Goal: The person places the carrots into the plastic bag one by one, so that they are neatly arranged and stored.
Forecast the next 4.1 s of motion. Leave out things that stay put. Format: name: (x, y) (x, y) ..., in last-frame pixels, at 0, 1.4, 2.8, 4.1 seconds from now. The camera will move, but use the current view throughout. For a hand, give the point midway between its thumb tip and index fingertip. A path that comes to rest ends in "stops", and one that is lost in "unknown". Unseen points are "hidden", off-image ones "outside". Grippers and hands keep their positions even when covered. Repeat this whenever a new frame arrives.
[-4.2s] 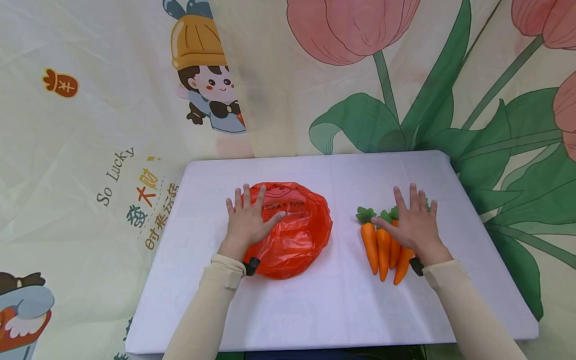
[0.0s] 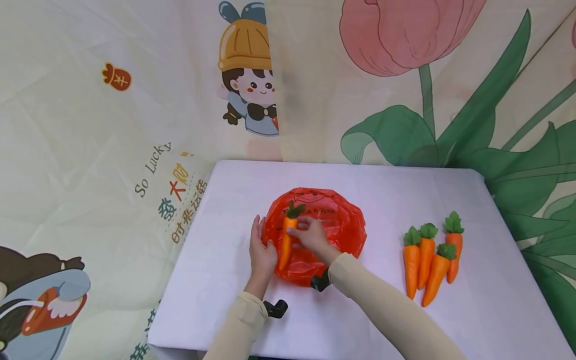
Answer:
right hand: (278, 222) (271, 238) (325, 221) (396, 245)

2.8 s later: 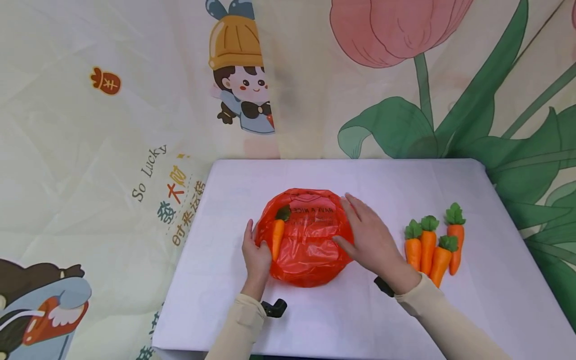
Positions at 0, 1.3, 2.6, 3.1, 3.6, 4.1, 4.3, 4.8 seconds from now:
orange toy carrot: (413, 254) (413, 254) (406, 258) (404, 262) (398, 263) (375, 259) (364, 253) (328, 232)
right hand: (324, 218) (397, 239) (385, 246) (381, 249) (373, 248) (356, 240) (347, 236) (316, 216)

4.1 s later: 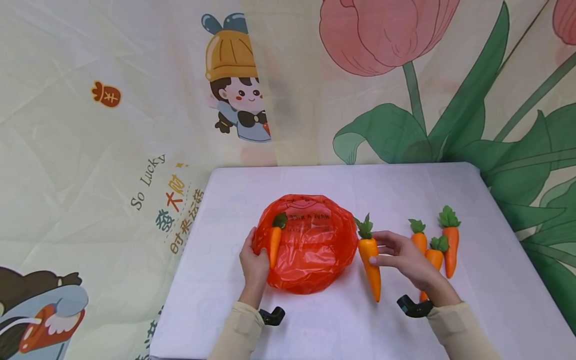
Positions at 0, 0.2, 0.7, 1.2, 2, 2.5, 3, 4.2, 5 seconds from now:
orange toy carrot: (370, 262) (358, 256) (323, 236) (295, 236) (291, 247) stops
right hand: (352, 244) (342, 240) (311, 221) (288, 222) (280, 232) (280, 233) (277, 238) (332, 224) (402, 227)

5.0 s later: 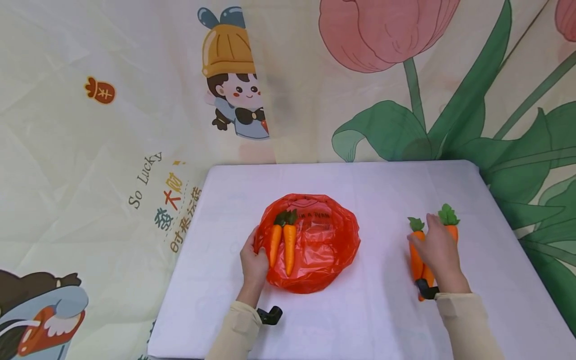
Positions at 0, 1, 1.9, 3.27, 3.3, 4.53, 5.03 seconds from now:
orange toy carrot: (417, 251) (410, 252) (384, 249) (304, 230) (304, 231) (305, 245) (304, 244)
right hand: (401, 225) (392, 243) (366, 235) (294, 221) (294, 222) (290, 234) (291, 232)

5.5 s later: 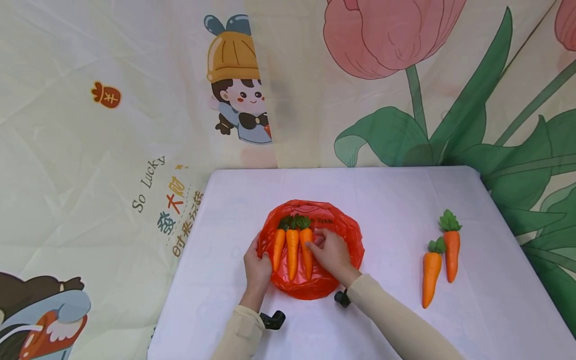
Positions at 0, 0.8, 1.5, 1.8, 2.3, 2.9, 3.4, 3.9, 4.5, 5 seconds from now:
orange toy carrot: (431, 273) (431, 273) (431, 273) (430, 273) (429, 275) (406, 271) (381, 263) (341, 248) (319, 234) (320, 241)
right hand: (295, 236) (357, 222) (414, 245) (417, 251) (411, 259) (383, 252) (364, 244) (329, 231) (311, 220) (307, 226)

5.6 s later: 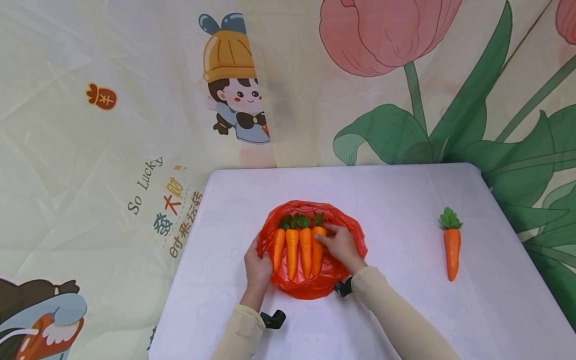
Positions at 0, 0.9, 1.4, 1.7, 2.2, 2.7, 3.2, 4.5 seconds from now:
dark orange toy carrot: (452, 246) (452, 246) (452, 246) (452, 246) (452, 246) (452, 246) (452, 246) (421, 240)
right hand: (304, 229) (304, 232) (307, 231) (316, 224) (377, 200) (437, 209) (439, 228) (407, 227)

